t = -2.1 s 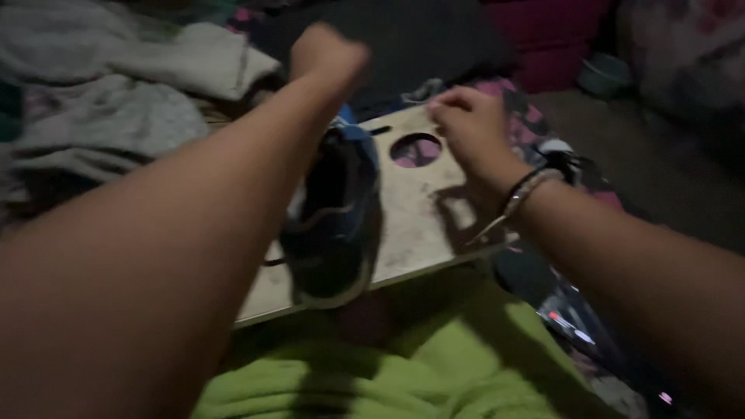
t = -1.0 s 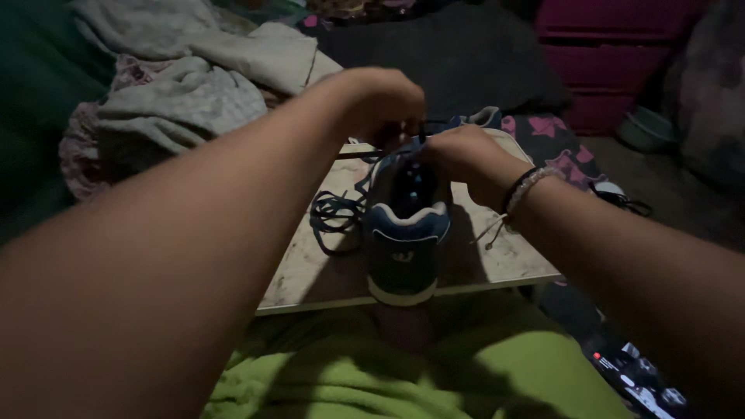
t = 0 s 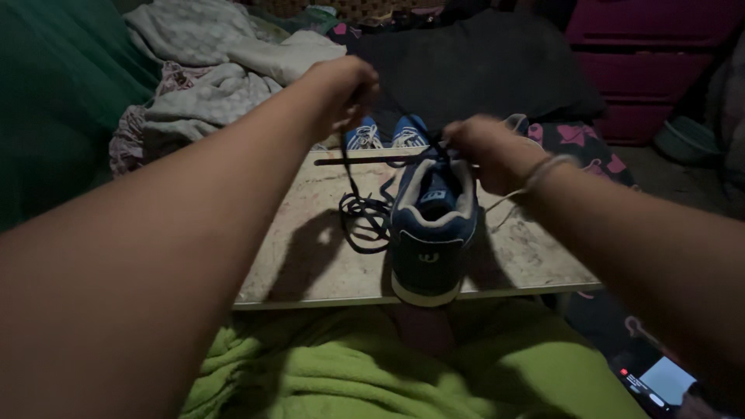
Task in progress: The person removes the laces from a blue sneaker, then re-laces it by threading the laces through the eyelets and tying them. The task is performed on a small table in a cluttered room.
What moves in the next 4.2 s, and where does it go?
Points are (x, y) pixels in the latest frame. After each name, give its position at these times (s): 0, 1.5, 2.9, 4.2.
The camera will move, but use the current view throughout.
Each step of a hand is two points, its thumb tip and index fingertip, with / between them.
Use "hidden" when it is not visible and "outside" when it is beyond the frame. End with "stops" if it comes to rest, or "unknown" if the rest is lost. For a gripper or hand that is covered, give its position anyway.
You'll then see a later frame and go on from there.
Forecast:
navy blue sneaker: (431, 227) (415, 220) stops
dark shoelace: (363, 209) (355, 193) (479, 184) (482, 191)
left hand: (373, 80)/(359, 90) (381, 139)/(366, 148) (408, 116)/(405, 116) (443, 72)/(444, 77)
right hand: (451, 132)/(444, 144) (507, 91)/(511, 111) (527, 126)/(515, 140) (465, 119)/(463, 131)

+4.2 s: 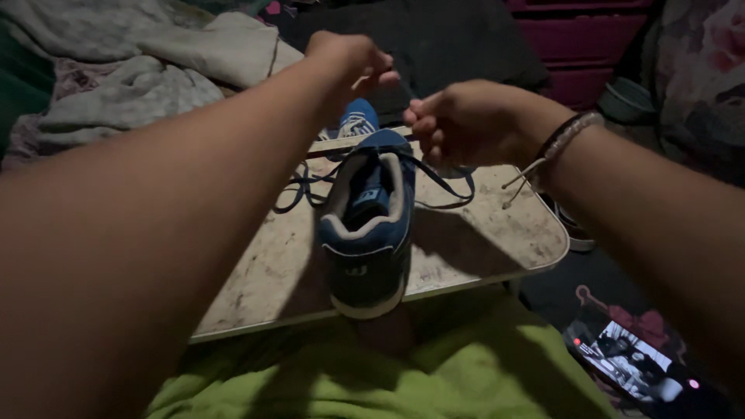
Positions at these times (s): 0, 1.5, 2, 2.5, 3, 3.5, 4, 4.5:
dark shoelace: (436, 180) (435, 157) (294, 168) (287, 177) (383, 155) (355, 133) (304, 194) (310, 187)
left hand: (383, 57)/(384, 62) (379, 143)/(362, 139) (379, 143)/(361, 141) (379, 145)/(364, 145) (371, 145)/(358, 151) (314, 117)/(317, 113) (366, 132)/(357, 139) (372, 116)/(347, 109)
right hand: (411, 108)/(409, 120) (406, 146)/(403, 146) (401, 146)/(396, 139) (392, 136)/(395, 142) (396, 160)/(417, 137) (398, 161)/(402, 166) (402, 167)/(407, 174) (403, 165)/(408, 174)

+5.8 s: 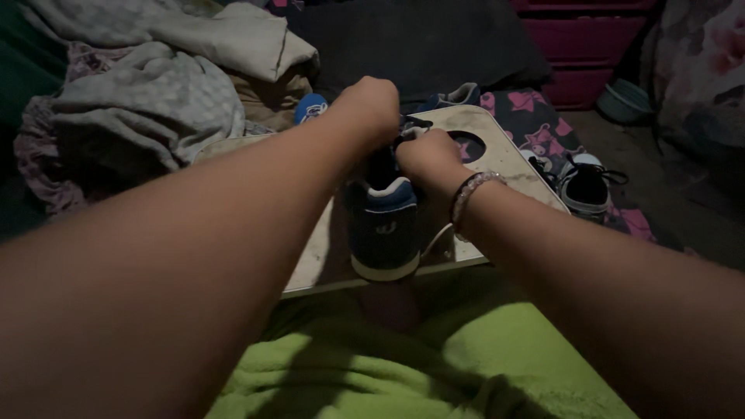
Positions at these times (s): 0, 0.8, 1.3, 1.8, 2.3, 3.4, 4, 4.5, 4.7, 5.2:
navy blue sneaker: (384, 204) (381, 198) (382, 203) (384, 204) (382, 203) (397, 198) (398, 201) (396, 204) (405, 199) (405, 201)
dark shoelace: hidden (286, 190) (326, 193) (328, 208) (320, 183) (314, 164) (307, 167) (305, 163) (301, 163) (309, 168)
left hand: (385, 124)/(383, 117) (296, 124)/(289, 113) (374, 136)/(370, 126) (398, 132)/(385, 126) (378, 155)/(386, 151) (375, 118)/(361, 123) (386, 130)/(385, 124) (381, 127)/(367, 115) (387, 126)/(378, 120) (375, 127)/(375, 128)
right hand: (404, 149)/(415, 155) (405, 154)/(409, 159) (406, 152)/(412, 158) (404, 149)/(410, 154) (404, 154)/(413, 161) (415, 160)/(396, 140) (401, 149)/(403, 161) (403, 143)/(405, 153) (421, 137)/(416, 143) (426, 134)/(418, 144)

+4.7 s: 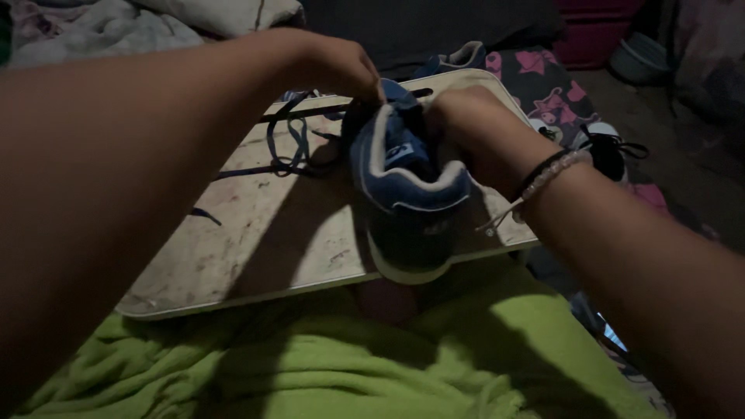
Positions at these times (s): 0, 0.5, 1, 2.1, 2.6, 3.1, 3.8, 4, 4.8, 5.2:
dark shoelace: (291, 145) (299, 152) (305, 148) (398, 96) (405, 89) (256, 160) (262, 162) (264, 160) (266, 161) (253, 160)
left hand: (387, 102)/(377, 95) (374, 105)/(374, 104) (381, 106)/(371, 104) (399, 98)/(387, 90) (400, 106)/(387, 104) (394, 97)/(354, 103) (382, 95)/(338, 102) (385, 92)/(333, 107) (381, 98)/(351, 96) (333, 90)/(319, 103)
right hand: (426, 116)/(420, 124) (432, 113)/(423, 124) (417, 119)/(409, 123) (398, 102)/(401, 104) (412, 88)/(415, 89) (400, 91)/(398, 96) (408, 93)/(421, 114) (407, 96)/(413, 106) (402, 88)/(399, 103) (403, 98)/(401, 105)

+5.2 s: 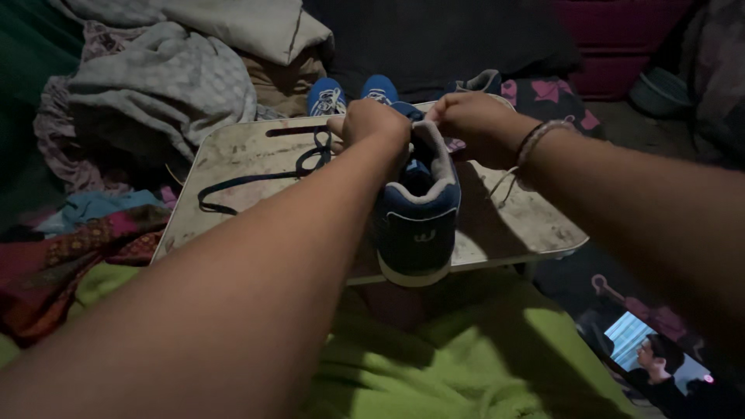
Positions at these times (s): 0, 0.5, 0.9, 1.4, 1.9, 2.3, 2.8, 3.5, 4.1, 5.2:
navy blue sneaker: (416, 198) (418, 202) (417, 199) (418, 204) (422, 207) (418, 201) (418, 201) (438, 190) stops
dark shoelace: (285, 172) (274, 179) (432, 118) (421, 148) (371, 156) (338, 162) (333, 170) (347, 162) (283, 173) (334, 107)
left hand: (362, 111)/(347, 122) (414, 123)/(380, 124) (424, 132)/(393, 123) (420, 143)/(394, 132) (416, 151)/(415, 138) (408, 98)/(399, 94) (376, 137)/(365, 136) (355, 91)/(361, 92) (313, 106)/(310, 115) (309, 157)/(297, 154)
right hand: (427, 120)/(425, 127) (428, 120)/(425, 123) (424, 124)/(427, 133) (421, 126)/(422, 135) (457, 124)/(462, 131) (449, 120)/(451, 129) (433, 134)/(421, 144) (388, 100)/(385, 101) (460, 83)/(463, 65) outside

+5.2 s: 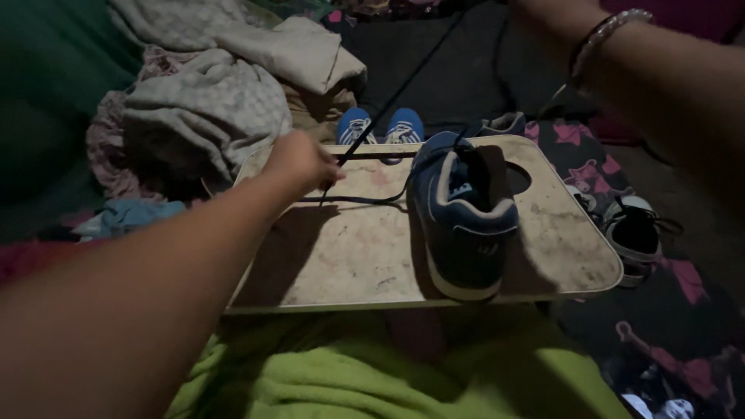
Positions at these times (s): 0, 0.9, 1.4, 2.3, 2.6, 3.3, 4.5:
dark shoelace: (370, 130) (428, 147) (416, 161) (412, 182) (448, 136) (509, 145) (534, 172)
left hand: (342, 175)/(331, 171) (424, 138)/(417, 144) (428, 140)/(422, 142) (437, 139)/(417, 142) (456, 143)/(424, 141) (447, 133)/(426, 133) (441, 136)/(418, 131)
right hand: outside (464, 160)/(463, 157) (452, 150)/(458, 162) (454, 154)/(461, 162) (459, 134)/(462, 144) (551, 157)/(545, 151) (573, 176)/(583, 185)

